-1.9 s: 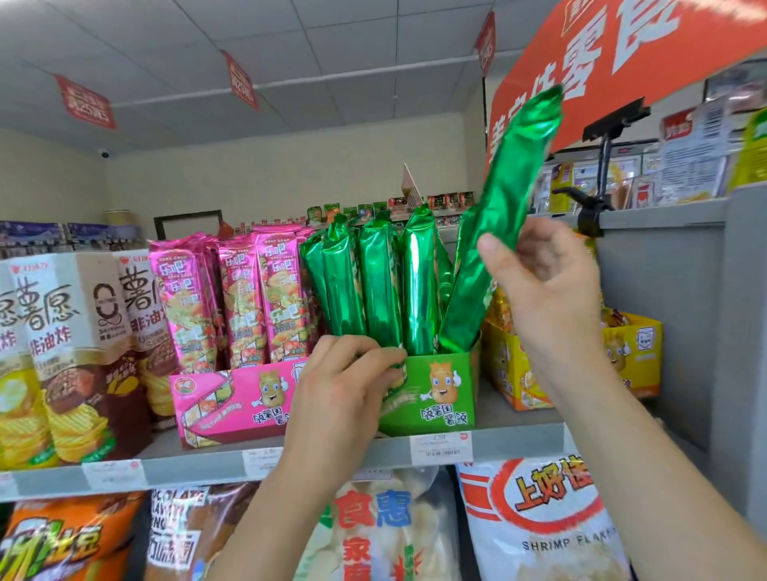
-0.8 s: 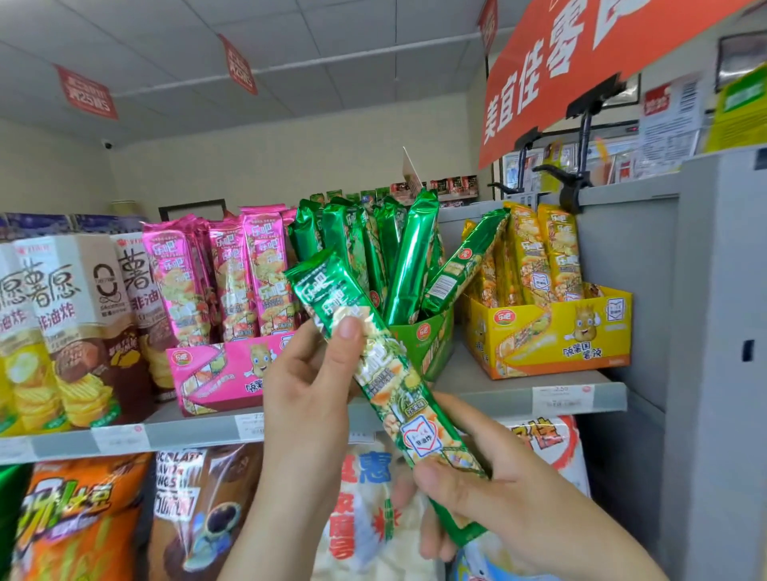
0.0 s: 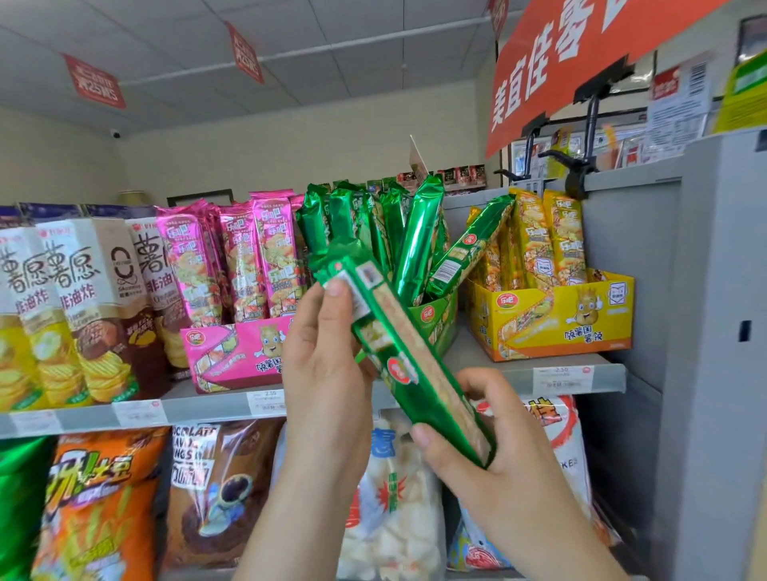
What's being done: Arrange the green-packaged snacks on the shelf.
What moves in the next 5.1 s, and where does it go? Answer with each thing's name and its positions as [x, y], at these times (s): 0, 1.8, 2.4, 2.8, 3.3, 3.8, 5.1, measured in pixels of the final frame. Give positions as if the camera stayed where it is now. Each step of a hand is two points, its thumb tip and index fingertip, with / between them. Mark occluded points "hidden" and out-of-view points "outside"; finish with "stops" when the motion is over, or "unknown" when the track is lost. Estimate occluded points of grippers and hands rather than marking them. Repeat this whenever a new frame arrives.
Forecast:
long green snack packet: [403, 357] [392, 341] [508, 104] [430, 187] [426, 265] [427, 270] hidden
long green snack packet: [465, 252] [465, 252] [465, 252] [459, 254] [436, 222] hidden hidden
left hand: [339, 282]/[352, 272] [364, 229]/[365, 228] [542, 73]/outside [456, 137]/[438, 58] [453, 231]/[423, 179] [455, 245]/[423, 183] [341, 130]/[341, 101]
right hand: [415, 436]/[434, 389] [438, 492]/[425, 445] [522, 222]/[523, 201] [451, 223]/[496, 194] [433, 226]/[440, 178] [439, 195]/[449, 164] [415, 342]/[369, 352]

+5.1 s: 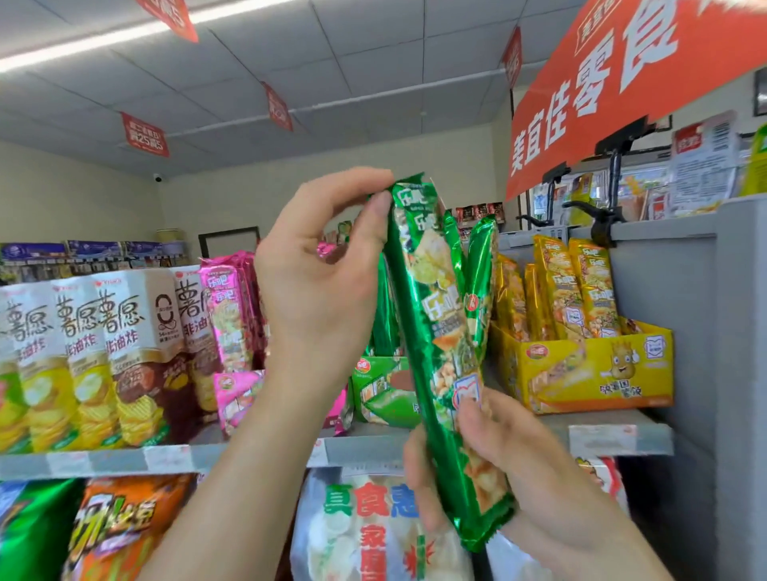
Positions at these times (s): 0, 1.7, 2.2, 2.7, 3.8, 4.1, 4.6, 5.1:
long green snack packet: [443, 359] [412, 391] [393, 404] [427, 385] [463, 258] [447, 303] [452, 308] [436, 310]
left hand: [379, 200]/[381, 176] [383, 303]/[362, 297] unknown
right hand: [452, 409]/[403, 412] [457, 491]/[457, 415] [417, 561]/[439, 451] [441, 526]/[429, 436] [437, 301]/[463, 271] [432, 344]/[458, 328] [437, 279]/[447, 212] [437, 266]/[453, 223]

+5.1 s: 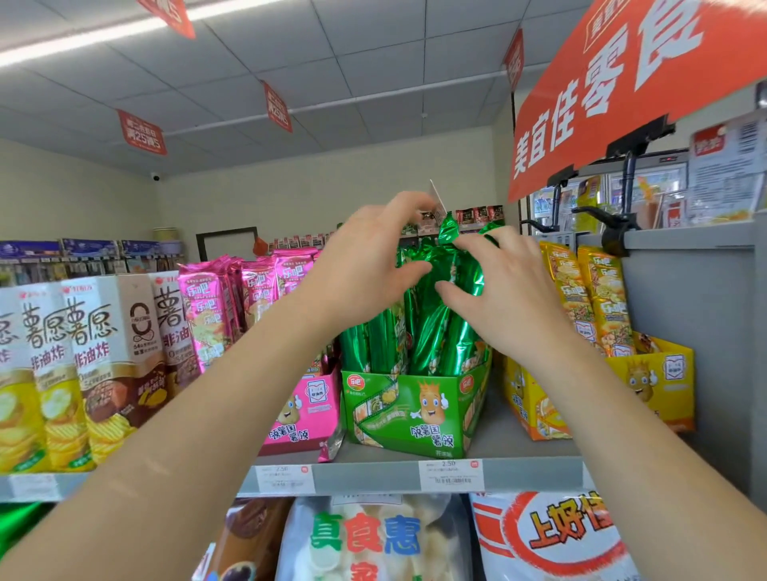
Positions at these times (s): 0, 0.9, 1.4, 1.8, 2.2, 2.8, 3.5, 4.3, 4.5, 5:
long green snack packet: hidden [352, 339] [367, 443] [347, 492] [334, 492] [348, 475] [347, 490] [417, 444] [407, 431] [335, 242]
left hand: [429, 263]/[428, 204] [263, 239]/[236, 185] [398, 442]/[346, 391] [356, 473]/[361, 436] [346, 471]/[345, 447] [363, 465]/[370, 431] [320, 433]/[356, 413] [411, 380]/[393, 297] [389, 394]/[401, 266] [334, 193]/[291, 95]
right hand: [438, 277]/[456, 230] [426, 347]/[398, 346] [392, 519]/[366, 468] [382, 551]/[360, 515] outside/[362, 519] outside/[411, 487] outside/[414, 559] [427, 573]/[407, 527] [430, 528]/[408, 506] [382, 248]/[379, 204]

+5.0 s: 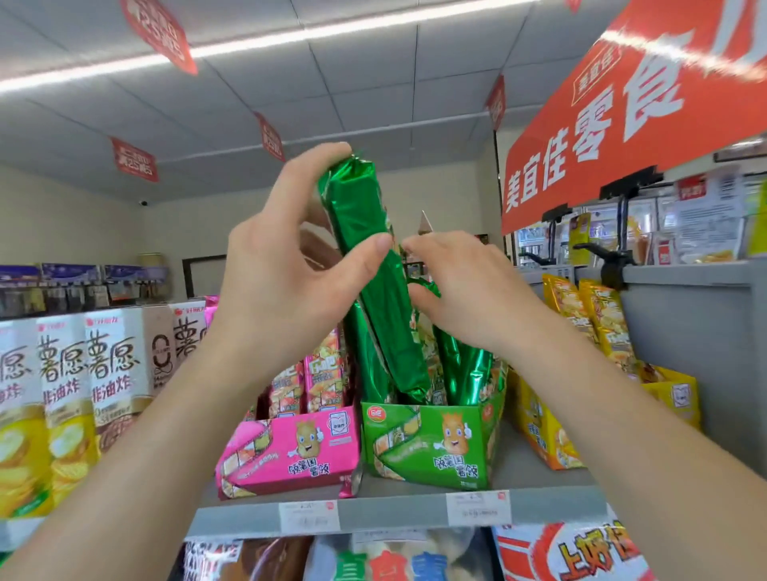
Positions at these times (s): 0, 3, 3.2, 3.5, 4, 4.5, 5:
long green snack packet: hidden [434, 487] [427, 501] [419, 522] [402, 473] [408, 460] [307, 336]
left hand: [384, 237]/[346, 150] [387, 383]/[346, 335] [368, 381]/[351, 342] [337, 363]/[361, 349] [332, 371]/[324, 351] [355, 376]/[356, 348] [265, 282]/[245, 277]

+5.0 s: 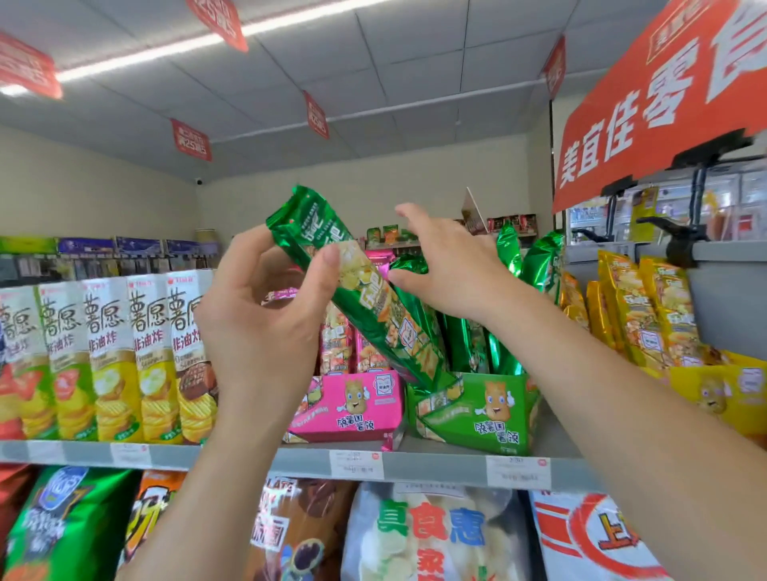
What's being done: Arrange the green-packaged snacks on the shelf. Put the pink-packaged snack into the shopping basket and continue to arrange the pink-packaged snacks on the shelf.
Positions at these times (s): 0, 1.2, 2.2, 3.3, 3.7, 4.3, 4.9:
long green snack packet: [366, 294] [431, 299] hidden hidden hidden hidden hidden
green snack display box: [472, 412] [472, 412] [479, 408] [493, 402] [493, 402] [493, 402] [475, 405]
left hand: [329, 242]/[312, 236] [450, 234]/[421, 215] [546, 388]/[515, 374] [509, 296]/[488, 223] [529, 296]/[522, 215] [530, 296]/[517, 210] [448, 390]/[449, 368]
right hand: [386, 272]/[395, 210] [469, 272]/[470, 248] [561, 234]/[560, 241] [487, 287]/[483, 239] [547, 251]/[556, 231] [551, 227]/[541, 218] [501, 399]/[496, 382]

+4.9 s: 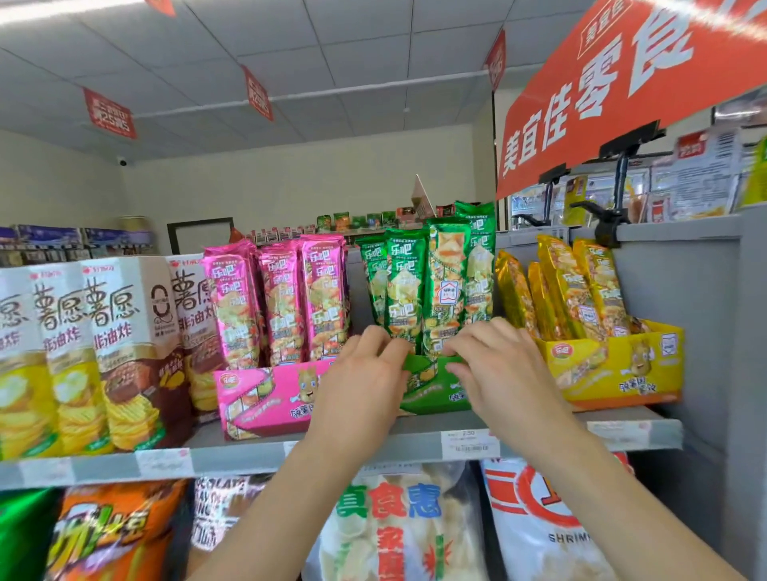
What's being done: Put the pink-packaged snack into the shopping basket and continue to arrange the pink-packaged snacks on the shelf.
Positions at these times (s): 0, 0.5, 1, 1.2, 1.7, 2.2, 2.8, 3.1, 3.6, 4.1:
green snack display box: [429, 383] [454, 385] [468, 377] stops
long pink snack packet: [326, 305] [326, 305] [319, 275] [301, 226] [342, 400] [332, 416] [306, 411] [279, 412] [301, 401] [295, 410]
left hand: [403, 371]/[403, 349] [352, 310]/[360, 278] [289, 191]/[276, 195] [245, 109]/[236, 105] [248, 228]/[255, 280] [223, 298]/[252, 328] [197, 316]/[205, 321] [179, 316]/[183, 307] [156, 323]/[204, 320] [169, 397]/[193, 369]
right hand: [454, 376]/[449, 359] [481, 364]/[477, 351] [307, 328]/[316, 272] [311, 301]/[325, 257] [383, 495]/[351, 438] [331, 526]/[355, 438] [300, 499]/[321, 415] [276, 530]/[297, 448] [356, 496]/[366, 422] [379, 489]/[398, 393]

